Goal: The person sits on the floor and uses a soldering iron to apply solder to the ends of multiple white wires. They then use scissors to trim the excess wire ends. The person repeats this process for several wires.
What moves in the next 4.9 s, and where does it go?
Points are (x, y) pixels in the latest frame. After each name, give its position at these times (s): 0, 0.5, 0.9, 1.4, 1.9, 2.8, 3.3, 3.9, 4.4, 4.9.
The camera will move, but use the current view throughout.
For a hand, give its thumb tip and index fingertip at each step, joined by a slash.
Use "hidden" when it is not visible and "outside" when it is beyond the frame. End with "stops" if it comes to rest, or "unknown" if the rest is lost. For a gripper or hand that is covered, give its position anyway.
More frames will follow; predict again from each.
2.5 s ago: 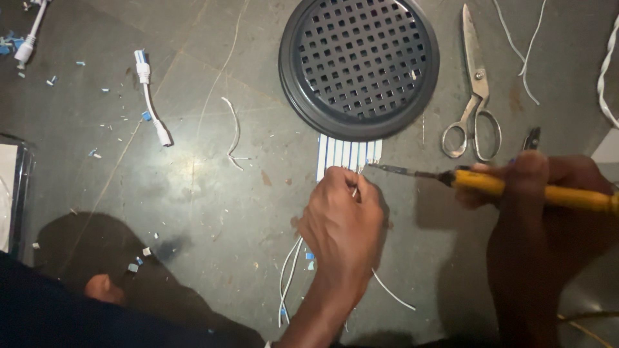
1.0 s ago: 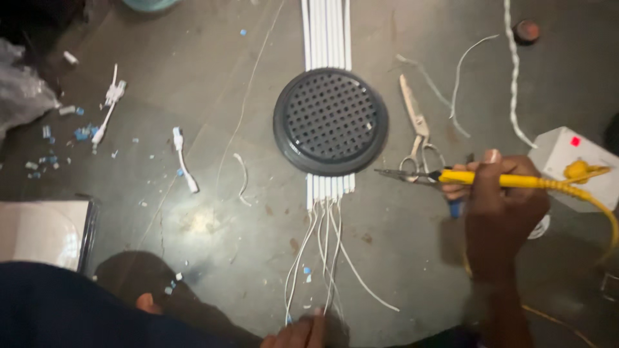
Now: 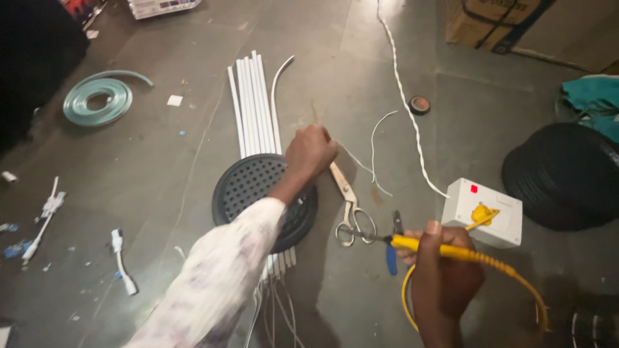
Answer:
yellow soldering iron: (414, 245) (414, 246) (402, 252) (391, 246) (380, 248) (379, 253) (360, 250) (270, 260) (219, 237) (227, 237)
large metal scissors: (347, 192) (347, 192) (347, 192) (347, 192) (347, 192) (347, 192) (347, 192) (347, 192) (347, 192) (340, 211)
short white two-core wire: (362, 166) (334, 184) (305, 202) (253, 235) (263, 248) (260, 254) (267, 253) (295, 256) (263, 247) (275, 252)
left hand: (330, 141)/(324, 139) (340, 120)/(336, 120) unknown
right hand: (432, 224)/(422, 239) (432, 226)/(425, 242) (416, 230)/(411, 241) (405, 226)/(401, 237) (399, 229)/(393, 242) (394, 229)/(392, 241) (371, 243)/(375, 244) (283, 312)/(313, 266) (340, 230)/(344, 225) (335, 247)/(346, 244)

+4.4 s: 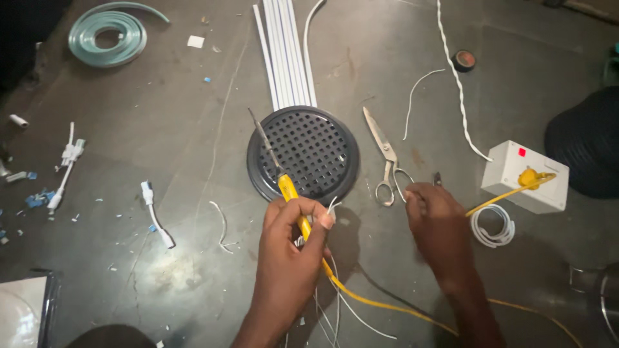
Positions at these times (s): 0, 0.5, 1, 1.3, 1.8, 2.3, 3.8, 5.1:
large metal scissors: (389, 154) (384, 178) (393, 206) (366, 241) (354, 244) (354, 244) (351, 244) (346, 245)
short white two-core wire: (329, 210) (339, 215) (330, 213) (321, 209) (314, 209) stops
left hand: (327, 217)/(325, 220) (337, 226)/(331, 220) (331, 224)/(321, 212) (323, 219)/(311, 204) (318, 218)/(309, 209) (318, 219)/(308, 216) stops
right hand: (406, 196)/(408, 191) (389, 213)/(400, 211) (380, 239)/(377, 243) (395, 274)/(362, 285) (380, 279)/(356, 297) (379, 280)/(359, 298) (367, 280)/(358, 304) (361, 282)/(357, 310)

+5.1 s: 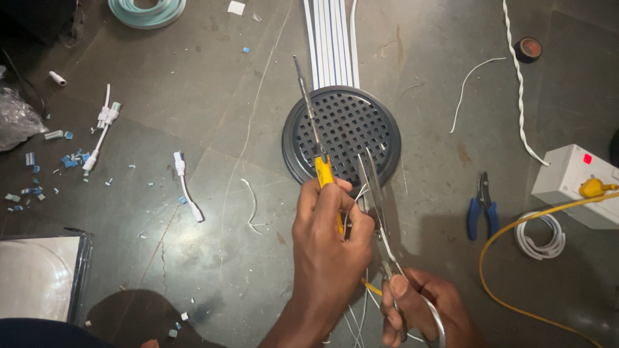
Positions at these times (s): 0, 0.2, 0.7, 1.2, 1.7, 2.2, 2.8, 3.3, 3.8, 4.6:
yellow soldering iron: (326, 178) (326, 178) (326, 179) (326, 180) (326, 180) (322, 181) (336, 196) (313, 178) (407, 207) (503, 222)
large metal scissors: (382, 238) (382, 238) (382, 239) (383, 239) (383, 240) (412, 226) (439, 195) (432, 198) stops
short white two-core wire: (356, 199) (356, 200) (356, 199) (356, 201) (356, 202) (352, 203) (359, 200) (337, 181) (413, 223) (375, 222)
left hand: (358, 213)/(349, 207) (357, 211)/(349, 207) (358, 212)/(348, 207) (358, 213)/(347, 211) (358, 213)/(348, 212) (360, 209)/(348, 211) (357, 203)/(361, 205) (335, 188)/(345, 193) (402, 234)/(405, 236) (370, 230)/(370, 231)
right hand: (397, 278)/(388, 305) (396, 278)/(388, 305) (393, 280)/(390, 305) (394, 281)/(391, 307) (391, 282)/(394, 310) (406, 266)/(410, 291) (434, 227)/(449, 225) (347, 272)/(360, 251) (424, 231)/(417, 216) (520, 212)/(513, 215)

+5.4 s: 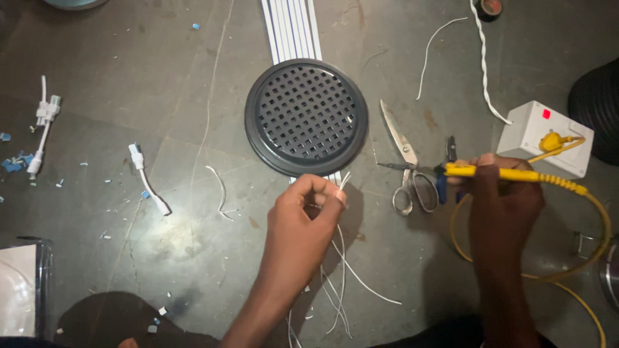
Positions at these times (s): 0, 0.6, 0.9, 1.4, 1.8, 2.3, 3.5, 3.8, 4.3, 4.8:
yellow soldering iron: (470, 171) (461, 159) (448, 162) (429, 167) (428, 166) (428, 165) (403, 183) (398, 184) stops
short white two-core wire: (340, 189) (330, 203) (326, 208) (327, 205) (328, 203) (330, 206) (326, 204) stops
left hand: (341, 194)/(339, 200) (328, 207)/(322, 216) (328, 211)/(321, 221) (330, 207)/(330, 223) (328, 209)/(324, 214) (330, 209)/(328, 220) (329, 211)/(326, 223) (331, 211)/(329, 222) (331, 211)/(329, 224) (331, 212)/(332, 226)
right hand: (485, 161)/(477, 163) (479, 145)/(470, 152) (469, 143)/(464, 148) (448, 147)/(445, 158) (447, 149)/(442, 158) (446, 147)/(441, 157) (418, 160)/(419, 171) (410, 163)/(415, 175) (407, 165)/(414, 177) (415, 164)/(418, 173)

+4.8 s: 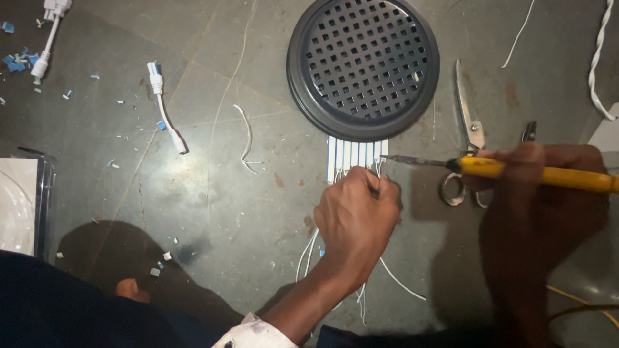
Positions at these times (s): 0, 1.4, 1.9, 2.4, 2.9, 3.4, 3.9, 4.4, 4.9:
yellow soldering iron: (493, 169) (483, 170) (482, 169) (486, 169) (491, 170) (491, 169) (512, 170) (524, 165) (573, 154)
left hand: (388, 181)/(383, 197) (387, 186)/(386, 203) (388, 184)/(384, 200) (388, 182)/(382, 197) (388, 181)/(382, 200) (388, 183)/(385, 201) (388, 178)/(379, 188) (384, 178)/(373, 186) (385, 178)/(372, 182)
right hand: (533, 143)/(524, 155) (512, 142)/(507, 155) (511, 141)/(506, 157) (519, 144)/(514, 156) (523, 142)/(518, 156) (524, 144)/(517, 156) (552, 149)/(541, 157) (570, 140)/(556, 154) (614, 140)/(602, 151)

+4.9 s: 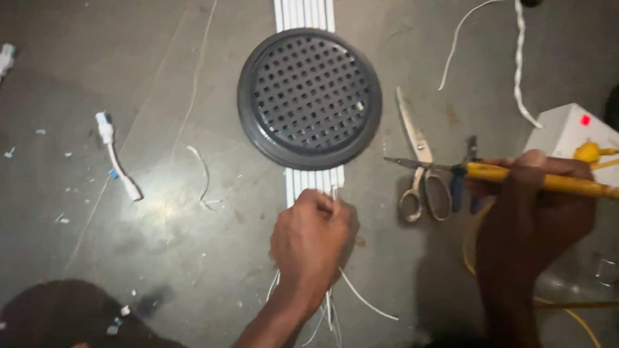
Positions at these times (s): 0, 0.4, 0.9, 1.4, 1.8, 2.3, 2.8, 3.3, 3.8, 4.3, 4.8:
yellow soldering iron: (498, 173) (498, 170) (494, 170) (461, 183) (450, 188) (436, 189) stops
right hand: (528, 159)/(522, 168) (527, 150)/(510, 165) (524, 152)/(511, 165) (493, 160)/(484, 173) (476, 162)/(469, 174) (460, 164)/(458, 174) stops

